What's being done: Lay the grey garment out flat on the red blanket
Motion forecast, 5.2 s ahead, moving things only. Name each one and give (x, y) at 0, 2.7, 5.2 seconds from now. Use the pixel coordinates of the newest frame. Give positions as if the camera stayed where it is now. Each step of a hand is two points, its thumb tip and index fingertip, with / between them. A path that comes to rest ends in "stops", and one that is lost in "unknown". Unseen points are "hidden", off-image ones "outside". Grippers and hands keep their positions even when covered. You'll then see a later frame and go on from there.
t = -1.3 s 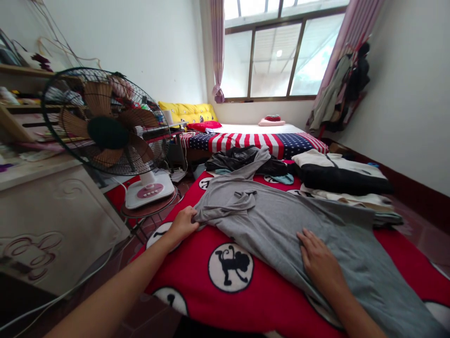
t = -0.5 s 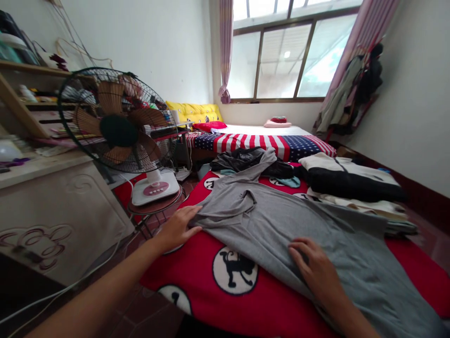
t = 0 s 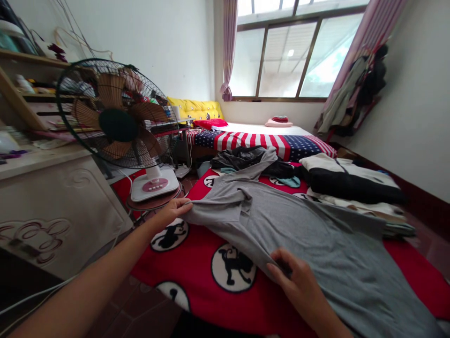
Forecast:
grey long-sleeved shirt: (288, 223) (273, 232) (278, 222)
right hand: (269, 264)/(269, 266) outside/(395, 327) (389, 267)/(410, 266)

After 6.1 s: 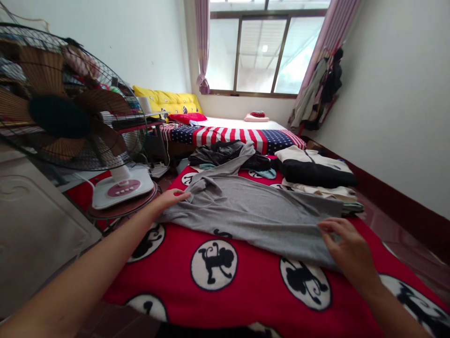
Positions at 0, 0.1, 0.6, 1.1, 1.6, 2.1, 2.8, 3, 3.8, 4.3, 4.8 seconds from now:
grey long-sleeved shirt: (257, 211) (257, 209) (256, 208) (254, 206) (249, 207) (254, 206) (239, 205) (242, 204) (244, 208) stops
left hand: (191, 196)/(186, 197) (195, 200)/(188, 198) (192, 184)/(191, 176) (168, 206)/(166, 208) (159, 204)/(160, 205) (184, 202)/(185, 194) (235, 218)/(238, 217) (236, 217)/(237, 215) (245, 218)/(236, 215) (246, 218)/(236, 215) (249, 223)/(247, 223)
right hand: (323, 230)/(318, 227) (294, 220)/(290, 219) (261, 209)/(261, 211) (254, 212)/(255, 211) (237, 233)/(233, 233) (230, 239)/(232, 242) (230, 239)/(233, 238) (250, 232)/(248, 233) (345, 239)/(350, 243) (368, 258)/(353, 243) (349, 243)/(348, 235)

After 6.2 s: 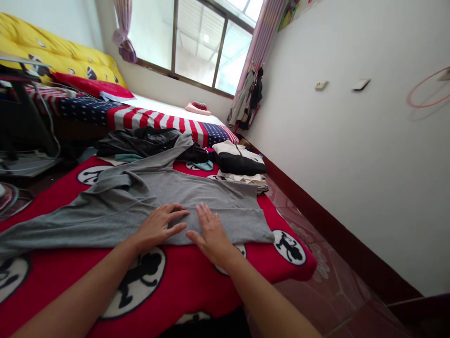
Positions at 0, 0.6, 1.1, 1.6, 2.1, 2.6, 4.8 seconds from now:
grey long-sleeved shirt: (176, 201) (182, 202) (189, 205) (192, 207) (193, 208) (191, 206) (184, 201)
left hand: (186, 230)/(189, 214) (185, 234)/(187, 211) (134, 224)/(131, 209) (124, 180)/(127, 172) (120, 168)/(127, 167) (144, 206)/(146, 187) (136, 212)/(139, 199)
right hand: (189, 233)/(197, 208) (198, 221)/(200, 204) (210, 214)/(212, 203) stops

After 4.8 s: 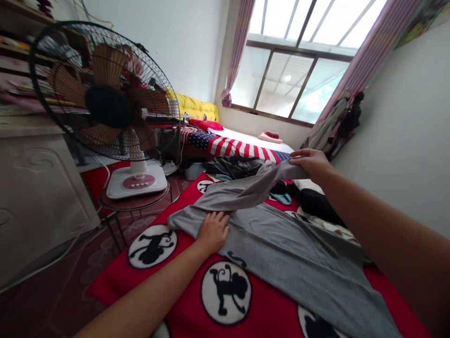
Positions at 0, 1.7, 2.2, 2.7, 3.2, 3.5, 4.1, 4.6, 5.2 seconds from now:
left hand: (228, 226)/(230, 215) (200, 229)/(205, 238) (220, 220)/(221, 220) (200, 213)/(199, 208) (178, 211)/(187, 213) (202, 217)/(206, 219) (201, 221)/(209, 224) (264, 243)/(271, 248) (270, 242)/(272, 240)

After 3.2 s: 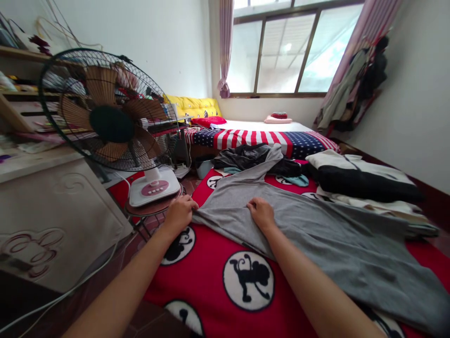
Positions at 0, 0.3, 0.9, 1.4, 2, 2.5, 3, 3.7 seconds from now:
left hand: (191, 210)/(200, 211) (215, 212)/(219, 213) (214, 216)/(223, 217) (281, 230)/(290, 233) (288, 228)/(291, 225) (284, 221)/(286, 222) (295, 238)/(302, 237) (309, 254)/(303, 232)
right hand: (249, 204)/(249, 206) (245, 204)/(245, 204) (229, 229)/(229, 234) (348, 244)/(342, 242) (371, 256)/(374, 260) (371, 258)/(372, 252) (282, 264)/(293, 233) (333, 271)/(346, 251)

